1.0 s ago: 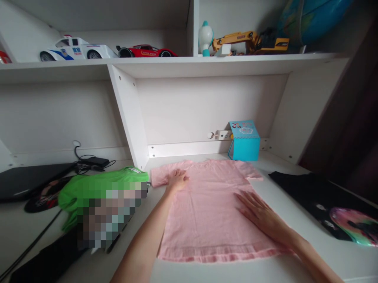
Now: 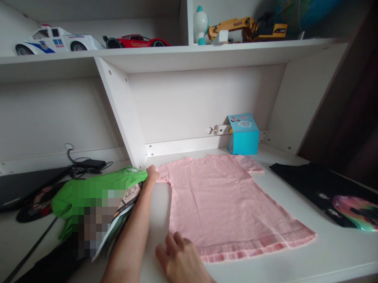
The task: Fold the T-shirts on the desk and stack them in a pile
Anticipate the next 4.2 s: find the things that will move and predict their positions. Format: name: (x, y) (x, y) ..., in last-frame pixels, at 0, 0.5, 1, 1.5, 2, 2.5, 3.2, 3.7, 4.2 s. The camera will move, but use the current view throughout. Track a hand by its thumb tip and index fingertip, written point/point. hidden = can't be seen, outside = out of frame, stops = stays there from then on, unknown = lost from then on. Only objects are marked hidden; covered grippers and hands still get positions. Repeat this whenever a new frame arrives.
pink T-shirt: (217, 203) (228, 205) (235, 204) (234, 206) (230, 207) (220, 215) (218, 210) (221, 214) (244, 232)
left hand: (156, 175)/(157, 169) (171, 155)/(169, 148) (208, 158)/(205, 151) (202, 186)/(197, 175) (189, 178)/(192, 172) (184, 175)/(184, 167) (187, 177)/(189, 171) (225, 272)/(230, 262) (200, 224)/(199, 230)
right hand: (163, 254)/(160, 252) (213, 233)/(206, 235) (238, 244)/(233, 248) (244, 241)/(229, 221) (249, 168)/(252, 168) (193, 167)/(193, 160) (281, 271)/(259, 245) unknown

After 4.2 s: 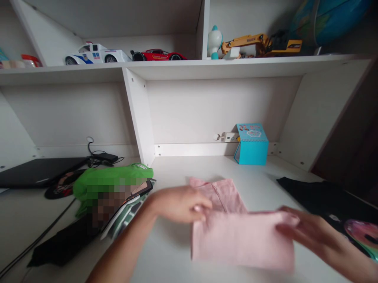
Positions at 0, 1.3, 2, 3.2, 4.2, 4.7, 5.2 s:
pink T-shirt: (236, 232) (219, 179) (234, 202) (265, 218) outside (355, 211) (318, 204)
left hand: (197, 220)/(196, 225) (190, 168)/(193, 166) (191, 183)/(193, 178) (226, 214)/(227, 201) (336, 215)/(335, 200) (299, 239)/(309, 235) (231, 220)/(241, 221)
right hand: (278, 231)/(276, 230) (244, 195)/(239, 189) (234, 226)/(235, 218) unknown

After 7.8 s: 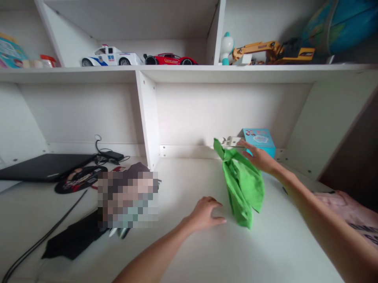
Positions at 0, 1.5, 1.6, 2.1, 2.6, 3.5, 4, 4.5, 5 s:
green T-shirt: (243, 185) (250, 211) (238, 185) (224, 209) (223, 212) (213, 215) (215, 214) (221, 213) (218, 212)
left hand: (226, 223)/(224, 208) (196, 179)/(194, 182) (190, 151)/(192, 151) (184, 225)/(187, 215) (206, 186)/(202, 178) stops
right hand: (239, 151)/(236, 146) (280, 182)/(284, 183) (282, 160)/(282, 160) (295, 239)/(288, 235) (239, 177)/(240, 178) (206, 179)/(204, 176) (215, 164)/(214, 162) (235, 177)/(237, 175) (218, 182)/(217, 178)

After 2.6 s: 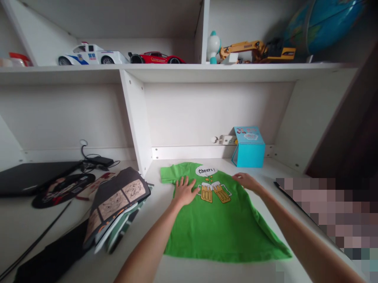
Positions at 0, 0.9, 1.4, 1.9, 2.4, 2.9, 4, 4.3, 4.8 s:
green T-shirt: (217, 214) (207, 218) (208, 218) (216, 215) (212, 215) (214, 215) (214, 212) stops
right hand: (232, 177)/(233, 178) (200, 181)/(197, 178) (208, 165)/(207, 163) (228, 177)/(230, 175) (211, 183)/(211, 179) (222, 172)/(222, 169) (218, 189)/(220, 180) stops

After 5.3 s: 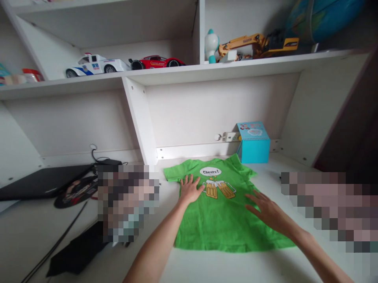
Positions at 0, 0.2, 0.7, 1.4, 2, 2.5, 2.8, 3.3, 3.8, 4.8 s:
green T-shirt: (220, 208) (220, 208) (220, 208) (220, 208) (220, 208) (226, 219) (227, 219) (226, 217) (226, 217) (233, 216)
right hand: (250, 211)/(248, 199) (258, 221)/(254, 206) (255, 217)/(253, 204) (255, 220)/(254, 205) (260, 226)/(255, 209) (246, 172)/(248, 170) (240, 166)/(241, 164) (225, 183)/(224, 174) (184, 277)/(179, 241) unknown

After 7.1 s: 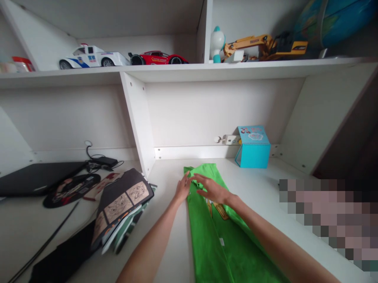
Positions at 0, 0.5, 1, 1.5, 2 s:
right hand: (201, 189)/(193, 178) (268, 256)/(260, 237) unknown

